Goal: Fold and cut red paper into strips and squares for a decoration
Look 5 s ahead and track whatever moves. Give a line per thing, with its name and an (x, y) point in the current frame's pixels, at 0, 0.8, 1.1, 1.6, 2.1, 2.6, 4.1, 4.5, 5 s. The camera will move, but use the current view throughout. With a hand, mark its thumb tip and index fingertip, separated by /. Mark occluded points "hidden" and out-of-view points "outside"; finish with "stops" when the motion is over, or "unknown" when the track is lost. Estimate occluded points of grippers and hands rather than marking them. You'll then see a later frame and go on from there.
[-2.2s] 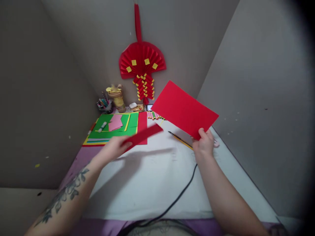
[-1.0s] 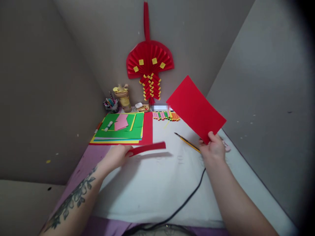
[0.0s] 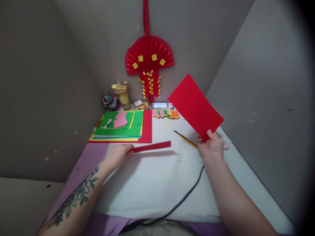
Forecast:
narrow red paper strip: (151, 147) (137, 127) (131, 134) (139, 139) (133, 144) (143, 151) (133, 145) (129, 143) (134, 144)
wide red paper sheet: (195, 107) (162, 137) (162, 137) (162, 137) (162, 137) (162, 137) (161, 140) (154, 131) (146, 135)
left hand: (132, 149)/(132, 150) (140, 134)/(140, 130) (128, 134)/(128, 130) (134, 141)/(138, 139) (129, 135)/(131, 133) (141, 140)/(142, 138) (129, 135)/(130, 132) (124, 134)/(123, 132) (130, 135)/(130, 131)
right hand: (206, 130)/(210, 127) (156, 144)/(156, 140) (149, 152)/(149, 154) (146, 147)/(143, 149) (148, 154)/(150, 159) (151, 145)/(153, 148) (157, 135)/(156, 128) (156, 122)/(154, 122) (148, 129)/(147, 126)

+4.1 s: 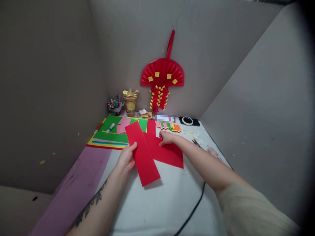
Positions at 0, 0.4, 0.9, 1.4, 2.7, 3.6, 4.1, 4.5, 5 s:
narrow red paper strip: (142, 153) (138, 151) (145, 153) (139, 147) (149, 153) stops
wide red paper sheet: (165, 151) (162, 142) (160, 144) (149, 136) (149, 148) stops
left hand: (139, 142)/(139, 140) (134, 141)/(132, 139) (143, 143)/(142, 138) (136, 140)/(133, 136) (131, 157)/(129, 149) (129, 160)/(129, 155) (125, 158)/(120, 162) (122, 156)/(118, 160) (122, 158)/(117, 163)
right hand: (162, 145)/(160, 138) (165, 133)/(162, 132) (162, 139)/(160, 136) (159, 159)/(158, 152) (172, 152)/(167, 148) (173, 153)/(170, 154) stops

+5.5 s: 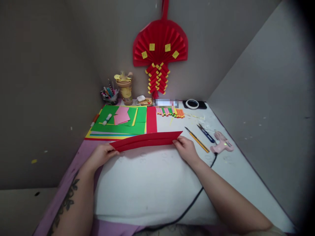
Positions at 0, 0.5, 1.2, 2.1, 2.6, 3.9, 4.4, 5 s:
narrow red paper strip: (146, 142) (147, 145) (150, 144) (145, 142) (148, 139) (146, 139) (152, 146) (146, 143)
wide red paper sheet: (146, 137) (147, 139) (151, 136) (145, 135) (149, 129) (151, 132) (162, 142) (155, 138)
left hand: (119, 153)/(119, 155) (121, 151)/(115, 156) (124, 146)/(120, 148) (119, 146)/(115, 149) (121, 141)/(118, 139) (144, 135)/(142, 129) (149, 138)/(149, 133) (145, 136)/(147, 131)
right hand: (175, 140)/(172, 141) (176, 141)/(174, 144) (177, 141)/(178, 141) (174, 140)/(175, 145) (175, 140)/(176, 143) (166, 147)/(166, 147) (188, 132)/(187, 132) (160, 144)/(160, 136)

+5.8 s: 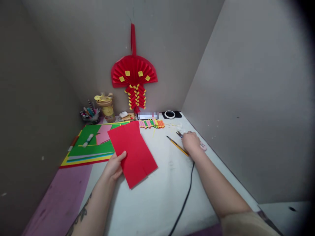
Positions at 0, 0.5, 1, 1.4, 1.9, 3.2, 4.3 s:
narrow red paper strip: (127, 157) (126, 155) (130, 158) (141, 166) (142, 168) (148, 156) (106, 140)
wide red paper sheet: (136, 152) (134, 151) (139, 153) (153, 163) (155, 165) (155, 155) (115, 129)
dark blue thread snips: (181, 135) (181, 134) (170, 137) (166, 146) (170, 146) (155, 120) (152, 166)
left hand: (128, 152)/(128, 147) (125, 151)/(125, 145) (130, 152)/(130, 147) (140, 159)/(142, 151) (144, 161)/(146, 155) (144, 171)/(147, 153) (124, 151)/(112, 139)
right hand: (183, 139)/(183, 140) (184, 136)/(183, 138) (169, 140)/(171, 138) (161, 145)/(161, 147) (165, 143)/(164, 143) (153, 123)/(153, 124) (150, 159)/(146, 163)

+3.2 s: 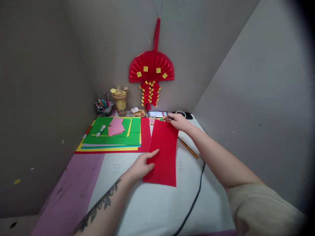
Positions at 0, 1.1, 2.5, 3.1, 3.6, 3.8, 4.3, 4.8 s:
narrow red paper strip: (157, 153) (119, 131) (134, 147) (145, 169) stops
wide red paper sheet: (165, 153) (128, 122) (137, 138) (145, 160) stops
dark blue thread snips: (168, 118) (162, 162) (169, 142) stops
yellow pencil-like craft knife: (188, 148) (188, 148) (188, 148) (188, 148) (188, 148) (188, 148) (185, 139) (135, 159)
left hand: (156, 165)/(159, 149) (139, 144)/(127, 131) (141, 154)/(125, 144) (121, 172)/(114, 159) (145, 178)/(153, 171) (142, 178)/(152, 172) (142, 180)/(153, 172) (147, 183)/(152, 173)
right hand: (167, 120)/(167, 121) (162, 155)/(157, 159) (162, 153)/(160, 154) (170, 162)/(165, 160) (170, 160)/(168, 160) (181, 147)/(181, 145) (187, 144)/(185, 141) (144, 161)/(137, 158)

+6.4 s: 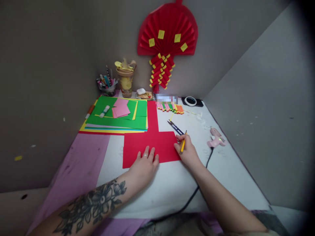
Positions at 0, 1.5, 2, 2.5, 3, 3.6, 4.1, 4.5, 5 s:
yellow pencil-like craft knife: (184, 142) (182, 148) (182, 148) (199, 131) (133, 139) (133, 142) (134, 143) (134, 144) (135, 141)
left hand: (152, 165)/(157, 156) (145, 165)/(155, 159) (143, 165)/(155, 159) (144, 166)/(155, 160) (146, 166)/(154, 159) (147, 166)/(154, 159) (146, 167)/(154, 158) (147, 167)/(154, 158) (133, 162)/(134, 155)
right hand: (175, 144)/(179, 140) (177, 159)/(179, 150) (179, 159)/(178, 151) (207, 125)/(192, 127) (132, 143)/(134, 139) (131, 147)/(129, 145) (130, 149)/(128, 147) (130, 149)/(128, 147) (131, 146)/(129, 143)

